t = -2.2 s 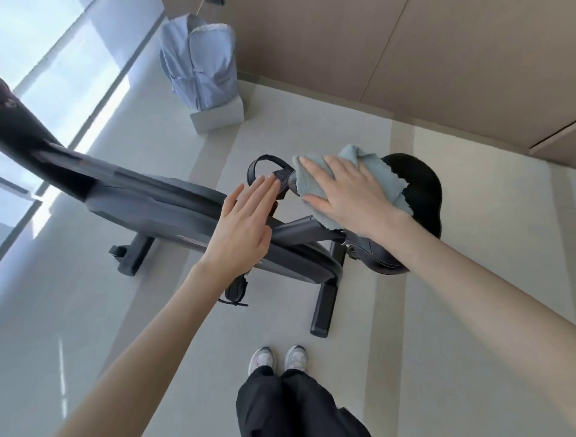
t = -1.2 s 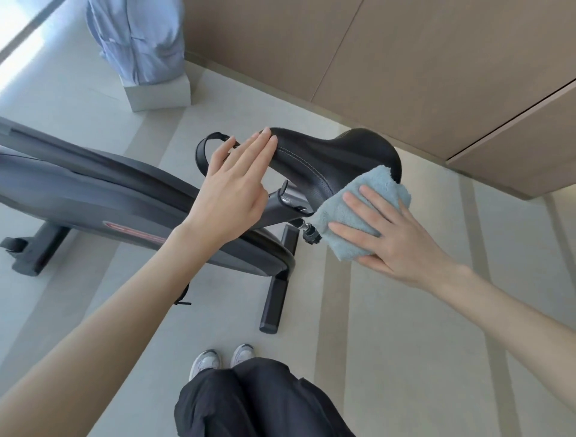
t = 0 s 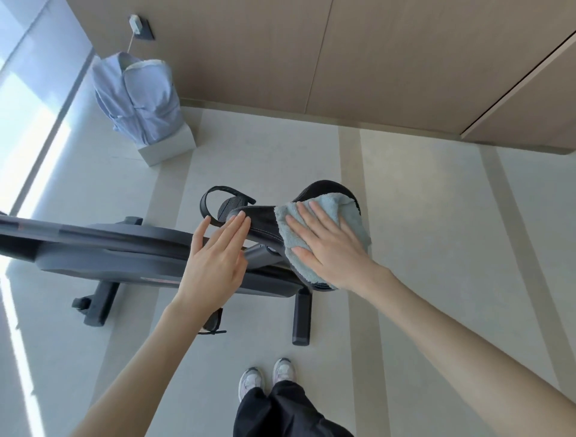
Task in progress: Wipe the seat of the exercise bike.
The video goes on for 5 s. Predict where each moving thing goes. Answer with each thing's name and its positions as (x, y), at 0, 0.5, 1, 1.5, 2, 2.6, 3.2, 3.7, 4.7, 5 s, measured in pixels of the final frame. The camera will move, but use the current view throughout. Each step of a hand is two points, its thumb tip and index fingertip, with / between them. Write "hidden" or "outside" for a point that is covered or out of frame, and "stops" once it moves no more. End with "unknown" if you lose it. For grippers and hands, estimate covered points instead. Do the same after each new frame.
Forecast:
light blue cleaning cloth: (321, 234) (305, 222) (326, 221) (324, 200) (341, 227) (337, 262) (309, 257) (267, 225) (330, 206) (328, 240)
left hand: (235, 251)/(242, 221) (240, 241)/(245, 208) (255, 246)/(253, 219) (257, 243)/(253, 215) (250, 246)/(255, 216) (236, 245)/(254, 218) (217, 232)/(237, 206) (204, 236)/(222, 206) (273, 250)/(265, 219) (270, 249)/(265, 218)
right hand: (294, 244)/(289, 211) (276, 237)/(272, 203) (306, 223)/(301, 198) (312, 178)/(313, 180) (339, 216)/(355, 195) (334, 258)/(361, 256) (289, 236)/(319, 240) (237, 232)/(250, 207) (304, 194)/(313, 178) (305, 251)/(312, 225)

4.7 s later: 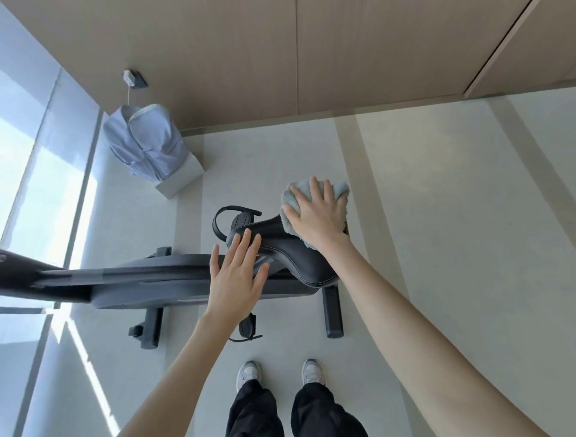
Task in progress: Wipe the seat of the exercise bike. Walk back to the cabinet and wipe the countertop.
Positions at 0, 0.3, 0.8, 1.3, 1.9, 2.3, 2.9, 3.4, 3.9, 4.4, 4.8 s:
light blue cleaning cloth: (314, 209) (316, 241) (374, 355) outside hidden hidden hidden hidden hidden hidden hidden
left hand: (266, 261)/(257, 234) (265, 260)/(256, 234) (320, 313)/(324, 276) outside unknown
right hand: (288, 205)/(295, 187) (297, 256)/(300, 231) (376, 363)/(374, 331) outside unknown

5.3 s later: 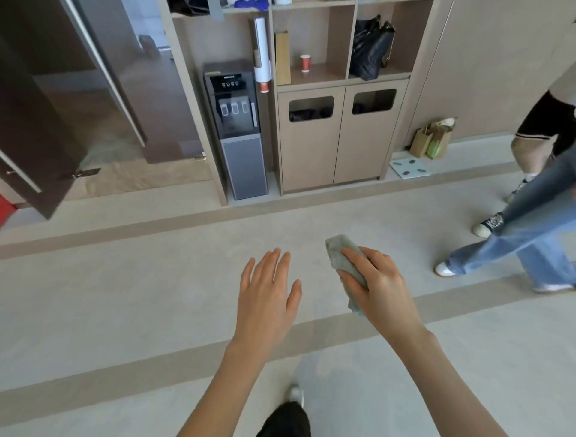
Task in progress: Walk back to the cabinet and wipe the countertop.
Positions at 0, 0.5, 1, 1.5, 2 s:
light blue cleaning cloth: (347, 268) (347, 141) (353, 97) (344, 72) (324, 56)
left hand: (295, 283)/(285, 257) (319, 148)/(312, 137) (331, 105)/(326, 98) (325, 85)/(319, 77) (311, 64)/(306, 58)
right hand: (343, 273)/(347, 251) (346, 144)/(348, 131) (352, 97)/(352, 90) (343, 75)/(342, 67) (323, 58)/(323, 52)

